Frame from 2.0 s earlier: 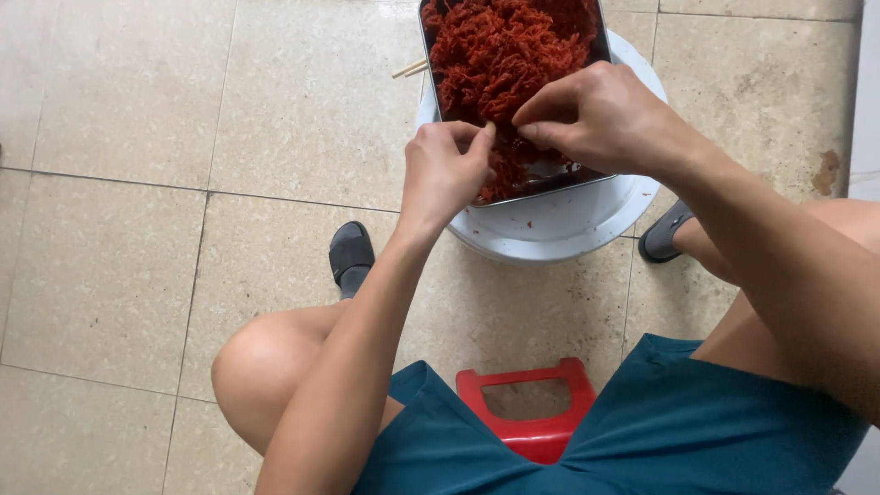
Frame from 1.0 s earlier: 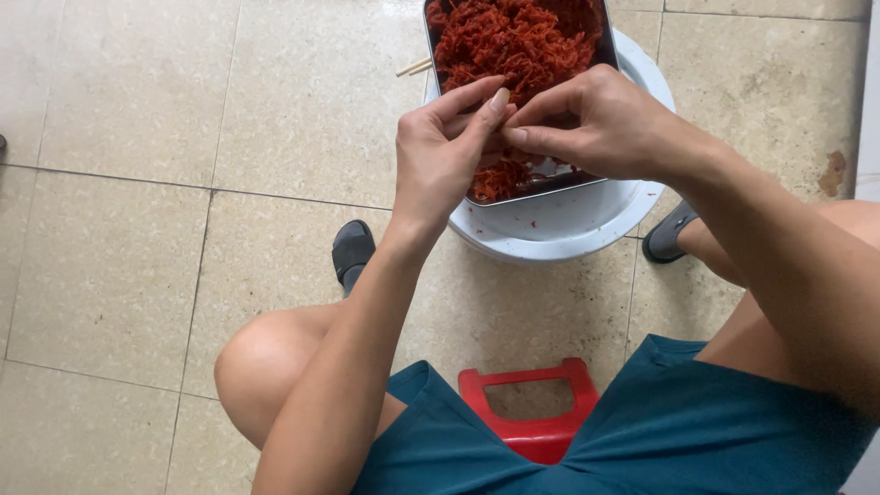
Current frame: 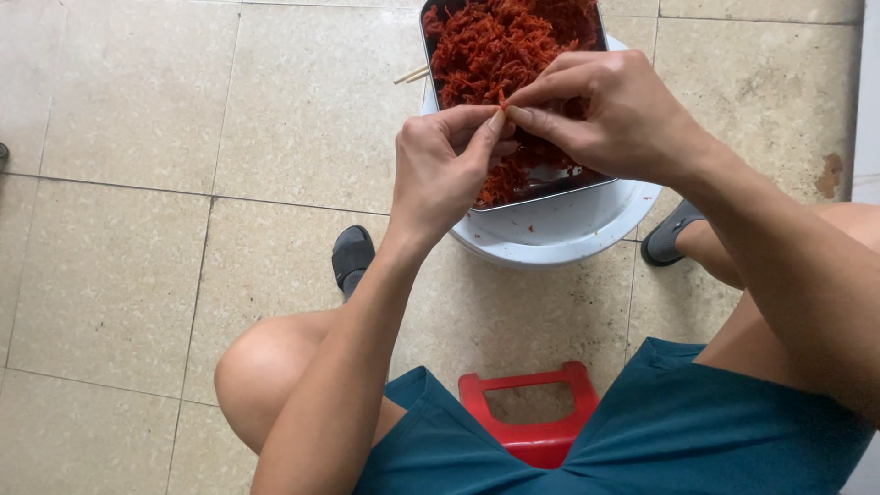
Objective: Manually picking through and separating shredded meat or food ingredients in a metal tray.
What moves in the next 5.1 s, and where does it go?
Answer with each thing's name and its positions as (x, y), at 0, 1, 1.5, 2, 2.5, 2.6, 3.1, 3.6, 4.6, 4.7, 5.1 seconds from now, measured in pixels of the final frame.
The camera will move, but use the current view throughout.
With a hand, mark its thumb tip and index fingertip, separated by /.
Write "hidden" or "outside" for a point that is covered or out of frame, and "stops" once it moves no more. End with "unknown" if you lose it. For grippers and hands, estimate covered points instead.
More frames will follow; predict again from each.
small piece of red shredded meat: (502, 104) (482, 122) hidden hidden hidden hidden hidden hidden hidden hidden hidden
small piece of red shredded meat: hidden hidden hidden hidden hidden (575, 96) (513, 102) (499, 101) (493, 96) (494, 98) (508, 92)
left hand: (502, 125)/(505, 110) (471, 130)/(475, 125) (476, 152)/(487, 159) (490, 177)/(492, 179) (528, 156)/(530, 125) (550, 152)/(539, 98) (499, 113)/(506, 96) (483, 118)/(489, 98) (481, 112)/(493, 90) (475, 107)/(485, 88) (499, 109)/(480, 64)
right hand: (521, 119)/(513, 106) (547, 122)/(535, 113) (567, 111)/(555, 102) (603, 124)/(602, 96) (603, 113)/(596, 97) (596, 102)/(592, 84) (544, 104)/(528, 88) (524, 83)/(528, 94) (513, 97)/(514, 91) (519, 94)/(524, 98) (522, 86)/(526, 97)

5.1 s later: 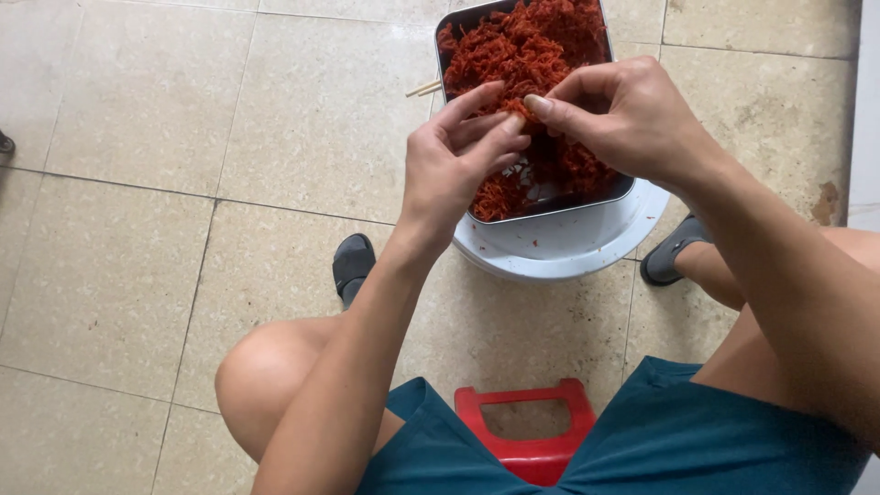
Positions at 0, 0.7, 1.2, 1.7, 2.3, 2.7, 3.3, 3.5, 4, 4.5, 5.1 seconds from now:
small piece of red shredded meat: (524, 114) (518, 118) (524, 123) (519, 123) (512, 131) (516, 129) (508, 135) (507, 131) (512, 128) (497, 134) hidden
left hand: (515, 129)/(497, 87) (516, 134)/(499, 87) (519, 146)/(501, 83) (516, 139)/(510, 110) (497, 144)/(496, 88) (503, 149)/(511, 69) (494, 131)/(493, 107) (498, 131)/(493, 103) (509, 144)/(501, 99) (485, 129)/(471, 85) (495, 180)/(498, 175)
right hand: (537, 109)/(540, 119) (532, 121)/(541, 118) (529, 112)/(534, 109) (525, 117)/(525, 119) (530, 133)/(537, 128) (528, 132)/(534, 124) (530, 145)/(527, 133) (527, 138)/(521, 130) (527, 139)/(523, 132) (525, 153)/(533, 138) (560, 148)/(552, 135)

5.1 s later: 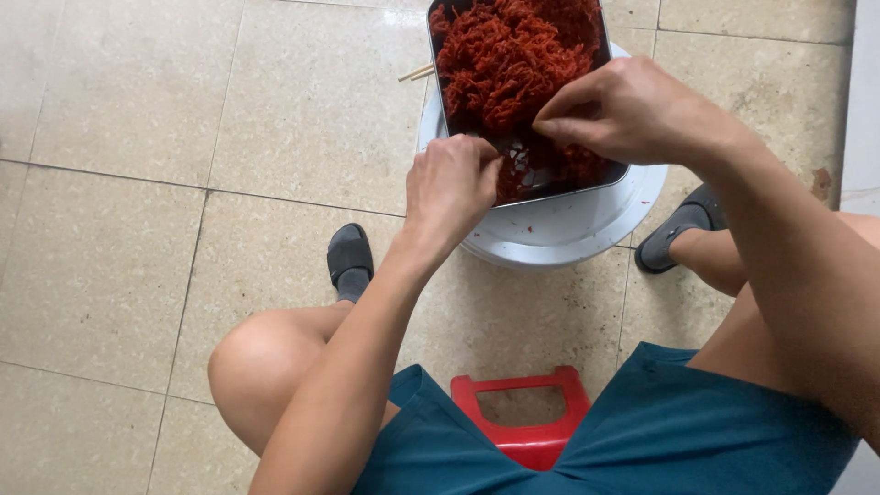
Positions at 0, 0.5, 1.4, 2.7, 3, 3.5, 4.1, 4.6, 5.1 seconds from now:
clump of red shredded meat: hidden hidden (558, 141) (535, 120) (490, 123) (471, 137) (457, 143) (457, 143) (472, 153)
left hand: (488, 167)/(492, 161) (520, 172)/(517, 159) (562, 159)/(541, 118) (576, 166)/(547, 101) (498, 141)/(499, 126) (488, 133)/(497, 133) (484, 133)/(489, 134) (484, 129)/(490, 142) (496, 152)/(495, 149)
right hand: (553, 132)/(545, 119) (571, 145)/(577, 122) (570, 128)/(566, 101) (555, 106)/(546, 94) (518, 110)/(517, 108) (509, 115)/(501, 118) (506, 126)/(499, 120) (505, 142)/(504, 131) (516, 142)/(515, 135)

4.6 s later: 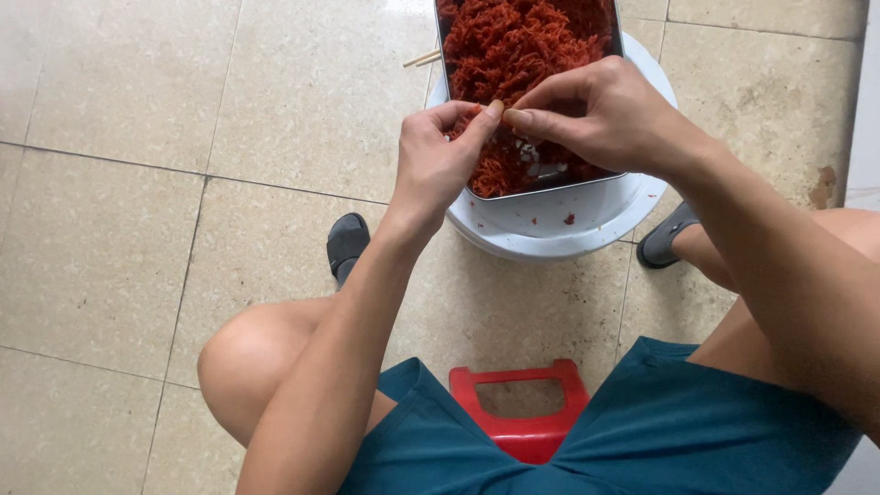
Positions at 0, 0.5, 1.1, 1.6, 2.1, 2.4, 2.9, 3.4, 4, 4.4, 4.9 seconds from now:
clump of red shredded meat: (467, 125) (483, 136) (476, 142) (486, 143) (480, 135) (490, 129) (504, 115) (488, 118) (489, 119) (495, 124) (486, 126)
left hand: (497, 110)/(502, 125) (508, 135)/(506, 133) (495, 146)/(488, 142) (509, 121)/(507, 131) (484, 86)/(505, 121) (493, 120)/(503, 106) (496, 134)/(501, 94) (509, 108)/(514, 106) (496, 121)/(505, 104) (511, 116)/(520, 112) (505, 117)/(507, 112)
right hand: (518, 125)/(516, 113) (528, 126)/(527, 118) (531, 143)/(525, 126) (569, 214)/(570, 225) (537, 220)/(521, 216) (533, 164)/(514, 154) (520, 107)/(513, 96) (524, 92)/(532, 98) (534, 89)/(535, 96) (528, 94)/(530, 100) (544, 71)/(547, 82)

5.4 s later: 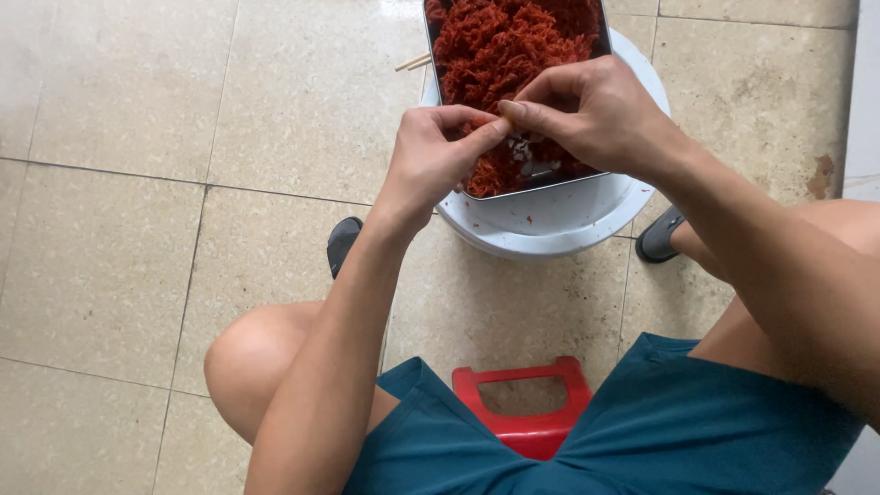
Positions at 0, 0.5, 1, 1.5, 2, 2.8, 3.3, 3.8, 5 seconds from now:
clump of red shredded meat: (476, 135) (481, 146) (474, 142) (464, 133) (492, 127) (482, 121) (486, 126) (476, 128) (491, 127)
left hand: (503, 127)/(502, 127) (480, 125)/(498, 86) (482, 110)/(513, 108) (445, 69)/(500, 80) (483, 126)/(507, 93) (476, 103)/(485, 103) (487, 110)/(489, 105) (471, 102)/(493, 89) (495, 102)/(509, 95)
right hand: (510, 114)/(511, 114) (511, 110)/(506, 106) (526, 86)/(527, 93) (518, 119)/(516, 110) (515, 113)/(511, 102) (526, 92)/(526, 90) (521, 102)/(523, 100) (533, 88)/(533, 83) (525, 93)/(527, 88)

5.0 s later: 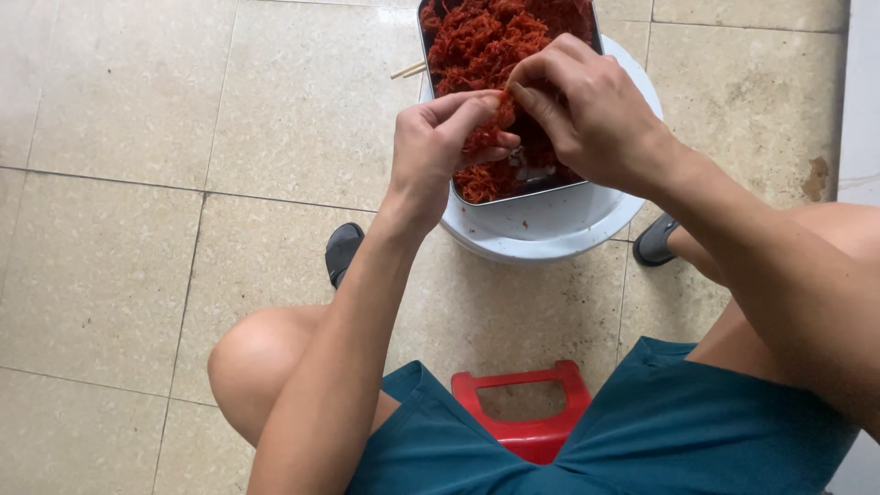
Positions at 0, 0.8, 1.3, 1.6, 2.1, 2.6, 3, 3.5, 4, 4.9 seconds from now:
clump of red shredded meat: (487, 128) (494, 121) (470, 133) (494, 121) (491, 122) (470, 122) (470, 123) (484, 111) (497, 98) (468, 89)
left hand: (491, 103)/(505, 96) (505, 113)/(505, 103) (467, 111)/(475, 103) (502, 109)/(502, 98) (492, 104)/(504, 99) (473, 95)/(484, 85) (475, 95)/(482, 93) (473, 99)/(487, 105) (492, 102)/(494, 86) (466, 89)/(468, 78)
right hand: (520, 94)/(523, 89) (521, 95)/(525, 92) (531, 79)/(533, 75) (521, 97)/(522, 92) (524, 98)/(521, 94) (543, 78)/(535, 81) (541, 108)/(515, 91) (499, 118)/(496, 97) (516, 99)/(509, 89) (527, 85)/(535, 76)

